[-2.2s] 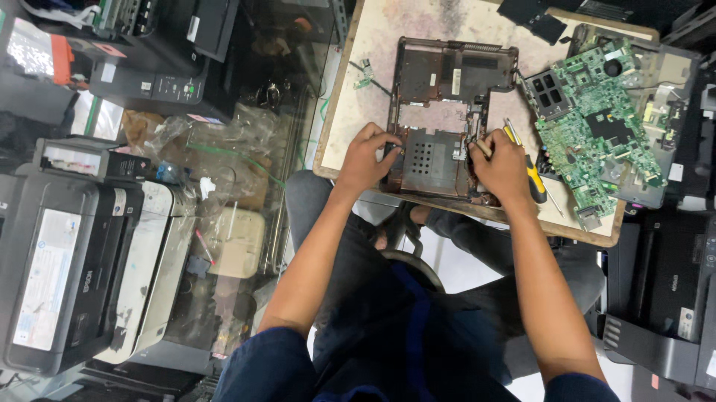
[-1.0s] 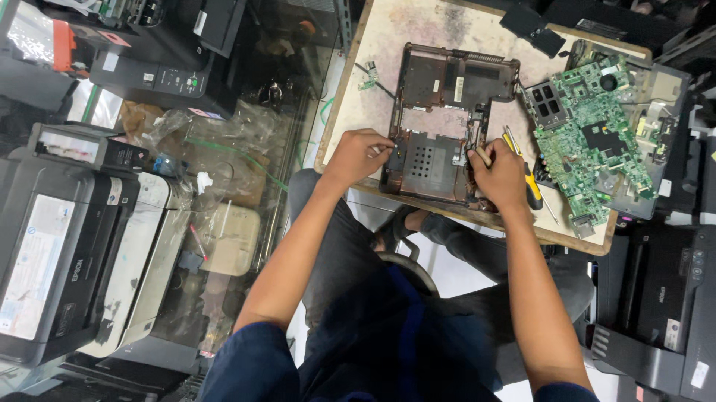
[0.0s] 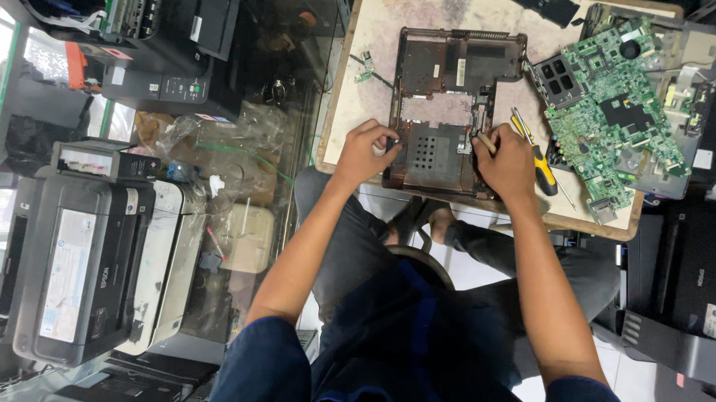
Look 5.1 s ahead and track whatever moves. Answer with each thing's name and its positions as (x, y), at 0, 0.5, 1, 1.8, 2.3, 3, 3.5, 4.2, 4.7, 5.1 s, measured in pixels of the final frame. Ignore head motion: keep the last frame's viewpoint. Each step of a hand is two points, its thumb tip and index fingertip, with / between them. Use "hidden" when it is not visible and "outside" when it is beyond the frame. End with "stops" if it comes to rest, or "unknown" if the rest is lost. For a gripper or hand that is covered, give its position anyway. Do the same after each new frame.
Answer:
slim yellow-handled screwdriver: (521, 126) (521, 126) (521, 126) (521, 126) (521, 126) (521, 126) (520, 125) (515, 129) (548, 82) (572, 37)
screwdriver with thick black and yellow grip: (544, 174) (544, 174) (544, 174) (544, 174) (544, 174) (535, 166) (497, 166) stops
wooden-handled paintbrush: (490, 146) (488, 146) (486, 146) (493, 146) (495, 152) (500, 184) stops
left hand: (399, 148)/(397, 139) (395, 141)/(395, 137) (404, 146)/(401, 134) (386, 128)/(384, 120) (387, 128)/(389, 123) (388, 130)/(389, 125) (389, 129)/(386, 120) (390, 130)/(392, 125) stops
right hand: (475, 142)/(494, 146) (476, 142)/(494, 146) (475, 142)/(494, 145) (482, 143)/(498, 143) (500, 153)/(509, 145) (533, 178)/(545, 163) (525, 140)/(536, 140) (518, 137)/(526, 131) (544, 100)/(552, 88) (557, 38)/(568, 31)

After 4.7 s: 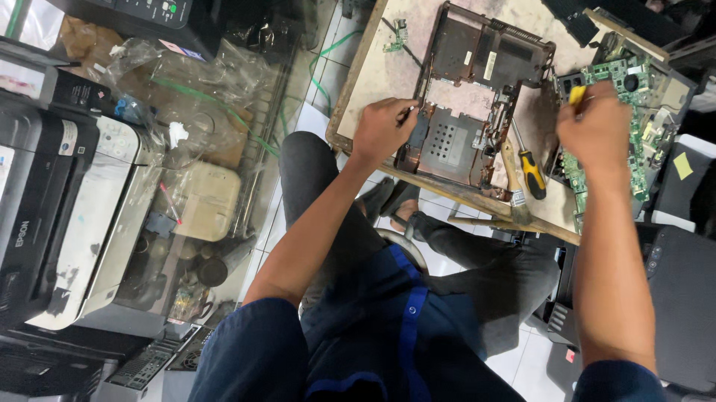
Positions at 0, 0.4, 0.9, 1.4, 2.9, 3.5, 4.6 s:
slim yellow-handled screwdriver: (577, 97) (683, 63) (517, 85) (503, 85) (499, 76) (496, 78) (477, 74)
left hand: (415, 112)/(417, 104) (415, 111)/(417, 104) (412, 108)/(418, 100) (412, 108)/(419, 100) (413, 111)/(431, 108) (413, 110)/(431, 109) (457, 96)/(455, 99)
right hand: (567, 113)/(576, 103) (659, 61)/(670, 57) (515, 81)/(526, 76) (500, 81)/(511, 77) (498, 74)/(503, 80) (494, 76)/(502, 80) (463, 75)/(466, 57)

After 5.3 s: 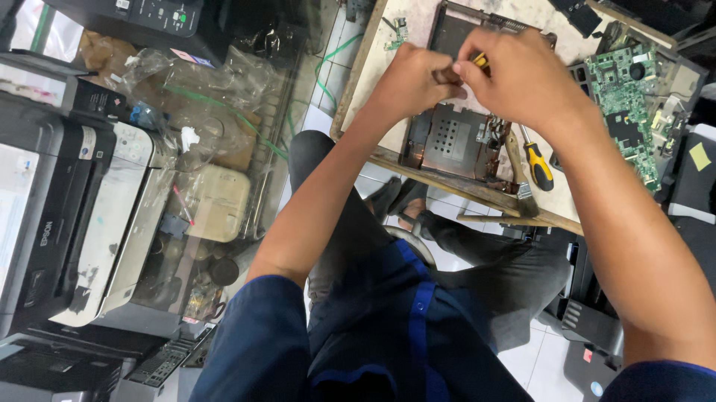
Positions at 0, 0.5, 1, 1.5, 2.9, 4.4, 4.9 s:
slim yellow-handled screwdriver: (474, 64) (472, 57) (449, 39) (373, 24) (497, 75) (474, 70) (469, 66)
left hand: (462, 95)/(450, 88) (459, 81)/(452, 81) (462, 65)/(448, 62) (394, 42)/(385, 27) (446, 100)/(458, 86) (444, 98)/(442, 101) (450, 97)/(445, 90)
right hand: (465, 67)/(466, 63) (468, 66)/(465, 58) (497, 68)/(499, 51) (425, 109)/(422, 108) (493, 72)/(489, 68) (461, 81)/(466, 69) (453, 67)/(469, 34)

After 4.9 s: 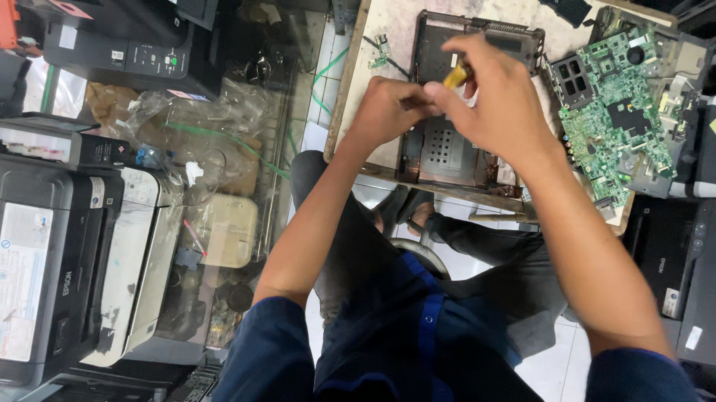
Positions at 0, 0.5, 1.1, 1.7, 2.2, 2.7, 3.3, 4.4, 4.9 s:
slim yellow-handled screwdriver: (452, 80) (389, 43) (418, 100) (343, 87) (401, 103) (465, 125) (458, 124) (455, 123) (451, 122)
left hand: (438, 110)/(433, 104) (382, 95)/(383, 78) (414, 133)/(411, 124) (358, 118)/(362, 114) (379, 137)/(398, 142) (430, 160)/(432, 152) stops
right hand: (434, 86)/(446, 52) (416, 128)/(415, 122) (419, 126)/(422, 122) (377, 111)/(382, 107) (413, 109)/(402, 87) (447, 116)/(454, 145) (443, 118)/(452, 146) (440, 117)/(450, 142) (435, 121)/(448, 141)

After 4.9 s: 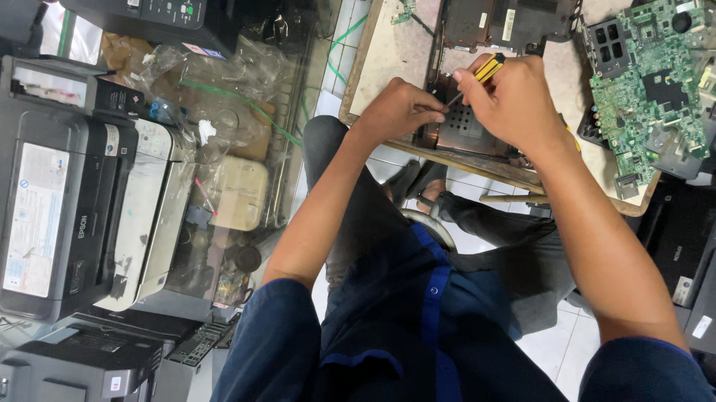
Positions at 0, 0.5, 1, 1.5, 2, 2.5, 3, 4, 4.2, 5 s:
slim yellow-handled screwdriver: (477, 77) (470, 84) (474, 101) (477, 101) (467, 85) (463, 92) (473, 84) (405, 35) (393, 31) (351, 19)
left hand: (444, 121)/(448, 111) (447, 112)/(448, 111) (452, 118)/(446, 113) (464, 111)/(469, 107) (456, 111)/(446, 108) (451, 104)/(456, 108) (455, 109)/(457, 105) (426, 64)/(431, 53) (414, 57)/(418, 47) (377, 34)/(380, 30)
right hand: (460, 74)/(471, 99) (462, 65)/(471, 75) (473, 63)/(487, 70) (470, 75)/(478, 68) (452, 92)/(454, 94) (465, 78)/(456, 51) (473, 93)/(461, 84) (433, 114)/(433, 96) (425, 103)/(425, 101) (416, 76)/(412, 73)

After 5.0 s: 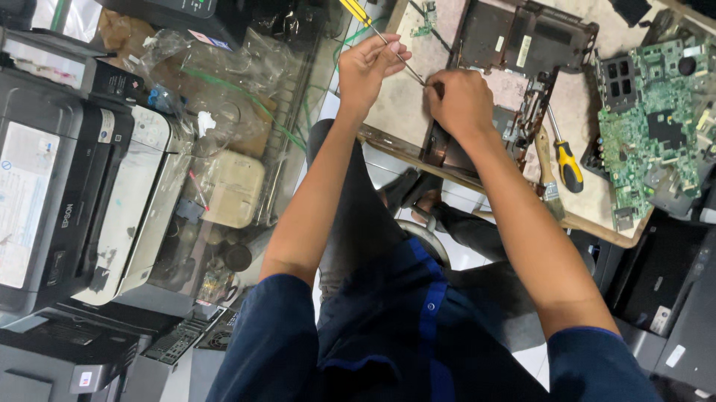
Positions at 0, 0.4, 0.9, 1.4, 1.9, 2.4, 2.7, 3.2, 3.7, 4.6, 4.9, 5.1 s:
slim yellow-handled screwdriver: (373, 28) (358, 23) (436, 76) (433, 82) (438, 84) (441, 89) (436, 86) (435, 84) (437, 88) (456, 88) (453, 72) (460, 84)
small black laptop speaker: (440, 134) (440, 134) (445, 125) (444, 124) (450, 126) (479, 115) (508, 104) (502, 108) (480, 118) (491, 118) (497, 119) (501, 117)
left hand: (398, 45)/(400, 41) (386, 40)/(390, 35) (445, 111)/(436, 102) (441, 133)/(435, 104) (438, 132)/(435, 106) (437, 127)/(437, 111) (442, 120)/(436, 109) (432, 116)/(435, 110) (437, 117)/(436, 116) (463, 118)/(462, 108) (458, 99)/(459, 95) (461, 107)/(461, 106)
right hand: (430, 91)/(426, 87) (441, 80)/(433, 70) (441, 146)/(454, 103) (441, 153)/(458, 108) (446, 152)/(455, 114) (477, 138)/(488, 100) (512, 125)/(512, 98) (522, 118)/(490, 111) (471, 143)/(487, 107) (473, 130)/(470, 124) (480, 125)/(474, 136) (485, 118)/(477, 139)

